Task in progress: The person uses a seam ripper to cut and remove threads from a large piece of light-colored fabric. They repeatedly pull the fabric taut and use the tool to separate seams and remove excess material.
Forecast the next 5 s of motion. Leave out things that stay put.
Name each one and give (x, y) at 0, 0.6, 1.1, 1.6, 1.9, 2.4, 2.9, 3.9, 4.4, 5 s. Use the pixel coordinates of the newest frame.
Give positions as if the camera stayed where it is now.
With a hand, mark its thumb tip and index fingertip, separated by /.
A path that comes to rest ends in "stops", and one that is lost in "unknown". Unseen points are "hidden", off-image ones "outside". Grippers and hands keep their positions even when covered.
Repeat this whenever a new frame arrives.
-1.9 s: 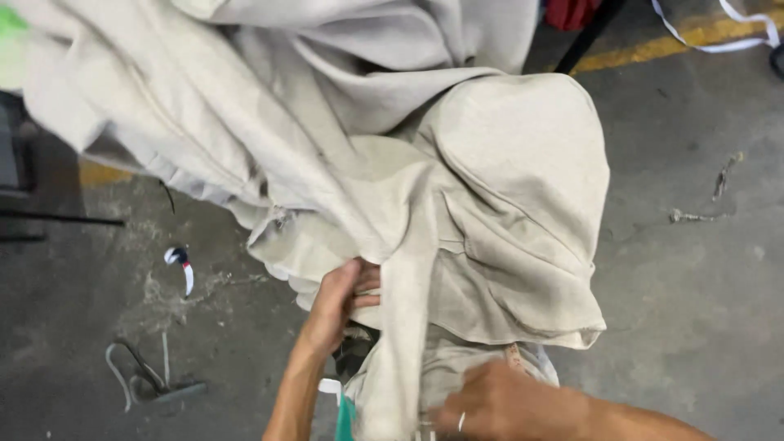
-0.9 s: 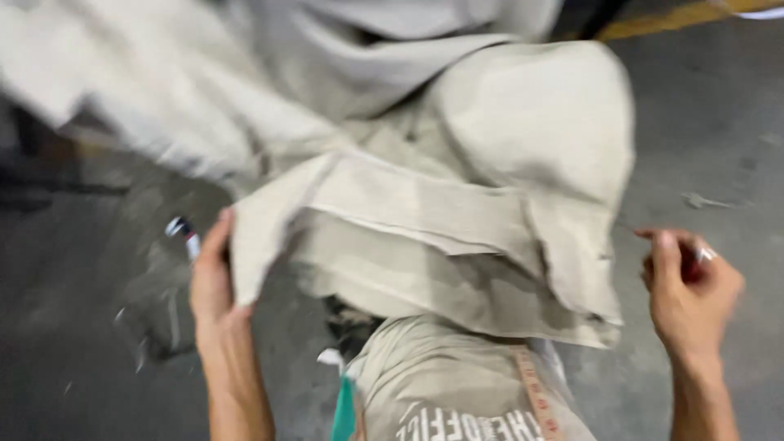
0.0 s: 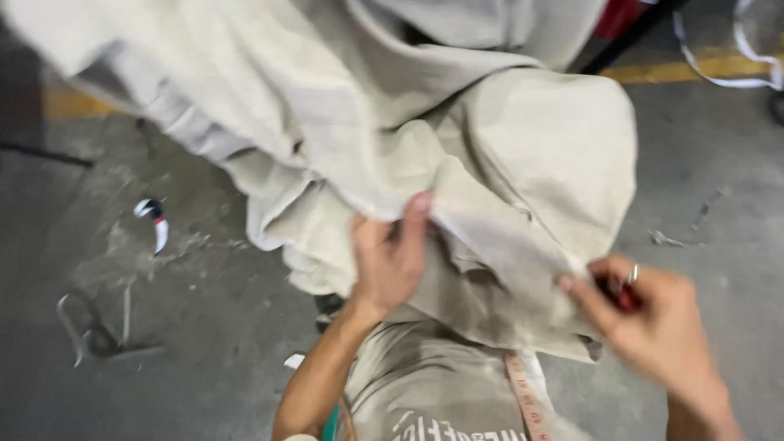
large light beige fabric cover: (392, 159) (390, 157) (379, 166) (377, 168) (384, 166) (398, 173) (397, 163) (393, 177) (405, 174) (392, 179)
red-handled thread snips (seam ripper): (621, 294) (503, 252) (471, 217) (495, 229) (529, 266) (589, 315) (527, 232) (527, 276) (566, 304) (467, 248)
left hand: (425, 201)/(434, 218) (441, 212)/(440, 231) (438, 213)/(436, 216) (432, 209)/(426, 225) (447, 199)/(435, 217) (457, 220)/(437, 262) (466, 224)/(464, 238) (473, 214)/(455, 237) (440, 240)/(418, 255) (432, 236)/(430, 264)
right hand: (560, 293)/(570, 295) (487, 259)/(489, 231) (464, 227)/(477, 218) (479, 240)/(491, 216) (537, 248)/(535, 235) (564, 306)/(574, 275) (519, 240)/(524, 235) (528, 273)/(521, 249) (545, 306)/(549, 276) (464, 261)/(477, 252)

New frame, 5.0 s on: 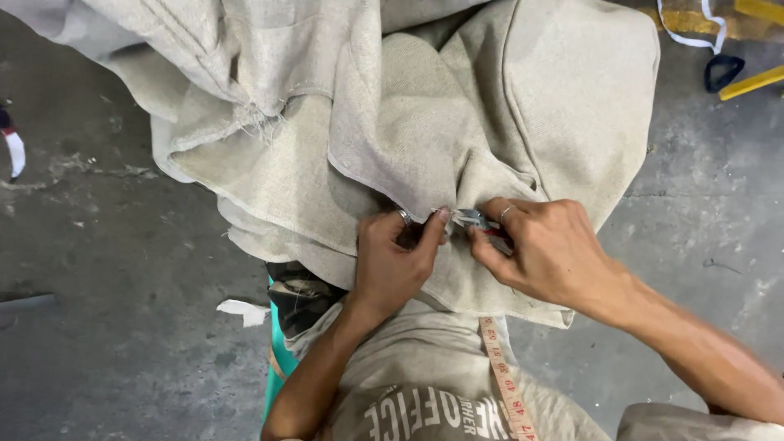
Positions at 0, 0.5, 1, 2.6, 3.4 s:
large light beige fabric cover: (392, 123) (388, 127) (389, 132) (423, 119) (421, 125)
red-handled thread snips (seam ripper): (478, 222) (483, 222) (484, 222) (577, 304) (542, 248)
left hand: (447, 209)/(441, 246) (446, 208)/(441, 244) (449, 210)/(442, 245) (521, 223)/(499, 225) (519, 241)/(504, 233)
right hand: (476, 239)/(488, 226) (475, 240)/(486, 225) (481, 236)/(490, 226) (575, 304)/(572, 262) (542, 258)/(557, 248)

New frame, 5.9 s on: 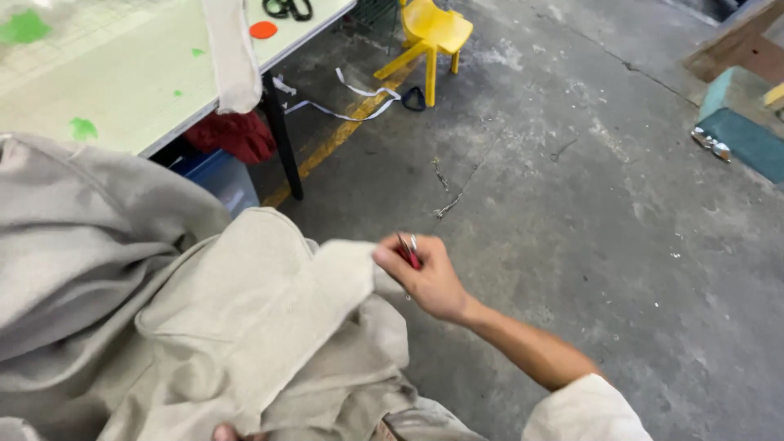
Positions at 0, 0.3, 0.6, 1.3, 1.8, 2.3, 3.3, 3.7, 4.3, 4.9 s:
large light beige fabric cover: (190, 312) (99, 373) (67, 395) (93, 435) outside (100, 440) (163, 397) (150, 409) (161, 410) (136, 409)
red-handled thread snips (seam ripper): (410, 254) (319, 206) (225, 248) (282, 412) (255, 430) (266, 411) (418, 350) (321, 393) (323, 385) (340, 348)
left hand: (231, 417)/(235, 407) (228, 433)/(235, 426) (235, 432)/(230, 407) (257, 429)/(263, 416) (253, 435)/(241, 425) (273, 425)/(254, 422) (314, 409)/(316, 391) (301, 409)/(304, 391) (327, 405)/(318, 392) (301, 391)/(305, 397)
right hand: (375, 256)/(374, 261) (272, 222)/(283, 212) (182, 258)/(187, 241) (277, 429)/(264, 403) (250, 436)/(262, 422) (270, 418)/(267, 403) (400, 363)/(410, 343) (324, 403)/(321, 383) (324, 398)/(326, 380) (338, 374)/(326, 350)

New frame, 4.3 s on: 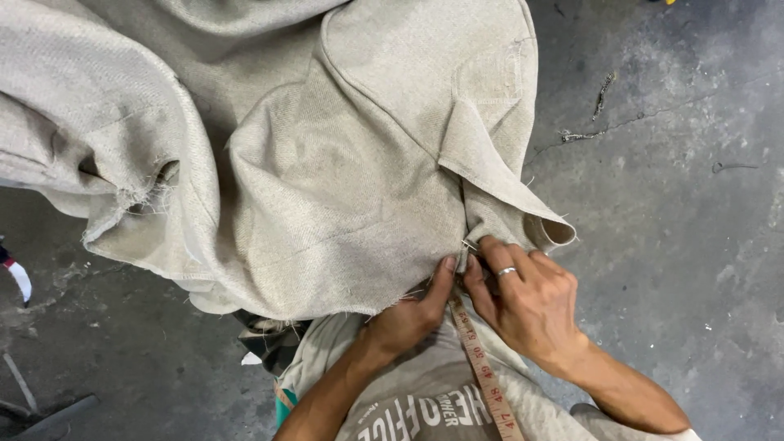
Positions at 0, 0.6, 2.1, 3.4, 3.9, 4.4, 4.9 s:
large light beige fabric cover: (294, 147) (272, 127) (197, 130) (261, 136) (269, 138) (271, 137) (273, 148)
red-handled thread snips (seam ripper): (474, 249) (518, 227) (446, 296) (472, 228) (522, 224) (556, 222) (561, 254)
left hand: (455, 266)/(448, 245) (443, 236)/(418, 235) (354, 248)/(357, 231) (471, 241)/(442, 215) (461, 216)/(440, 203) (390, 223)/(381, 193) (460, 251)/(465, 252)
right hand: (468, 261)/(480, 246) (495, 249)/(498, 217) (442, 277)/(430, 258) (470, 238)/(477, 220) (486, 239)/(499, 177) (555, 219)/(543, 202) (536, 275)/(542, 239)

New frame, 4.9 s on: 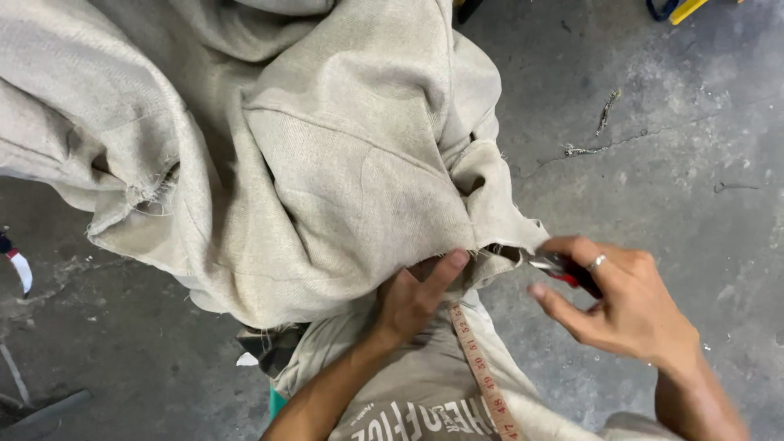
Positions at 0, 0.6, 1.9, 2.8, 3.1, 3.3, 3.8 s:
large light beige fabric cover: (282, 153) (280, 161) (290, 162) (271, 73) (292, 41) (286, 44) (265, 77)
red-handled thread snips (seam ripper): (561, 269) (487, 234) (517, 266) (762, 61) outside (741, 33) hidden
left hand: (461, 262)/(466, 263) (444, 269)/(450, 243) (455, 253)/(458, 252) (407, 160)/(405, 153) (428, 204)/(416, 206) (330, 143)/(323, 113) (266, 125)/(296, 159)
right hand: (536, 289)/(543, 253) (484, 245)/(496, 230) (507, 274)/(512, 257) (747, 74)/(747, 17) outside (750, 42)/outside outside

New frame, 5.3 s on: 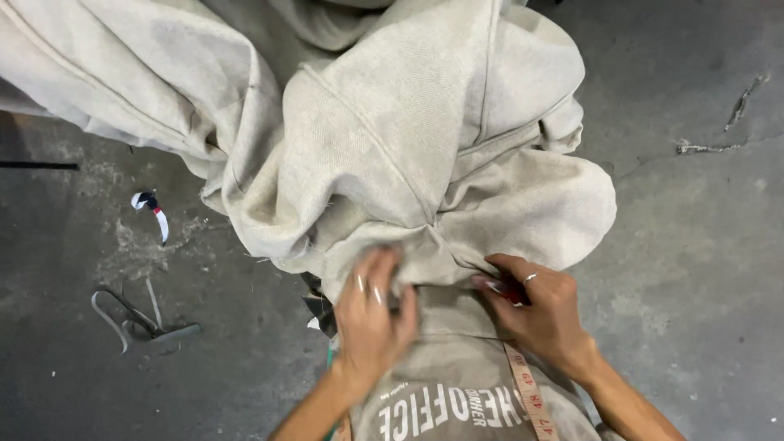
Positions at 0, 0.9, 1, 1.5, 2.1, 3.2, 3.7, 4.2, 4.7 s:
large light beige fabric cover: (349, 135) (346, 136) (345, 128) (355, 128) (381, 128) (375, 153) stops
red-handled thread snips (seam ripper): (505, 292) (493, 282) (521, 269) (567, 256) (537, 307) (538, 290) (519, 262) (524, 267) (556, 300)
left hand: (406, 282)/(402, 259) (449, 258)/(434, 284) (452, 244)/(439, 260) (482, 224)/(455, 237) (517, 246)/(483, 274) (484, 281)/(486, 271) (465, 281)/(501, 259) (483, 275)/(491, 263) (447, 275)/(479, 257)
right hand: (477, 278)/(489, 259) (476, 269)/(494, 251) (511, 248)/(507, 244) (535, 237)/(532, 221) (543, 312)/(516, 269) (512, 289)/(518, 259) (519, 269)/(519, 261) (520, 267)/(525, 266) (533, 288)/(540, 281)

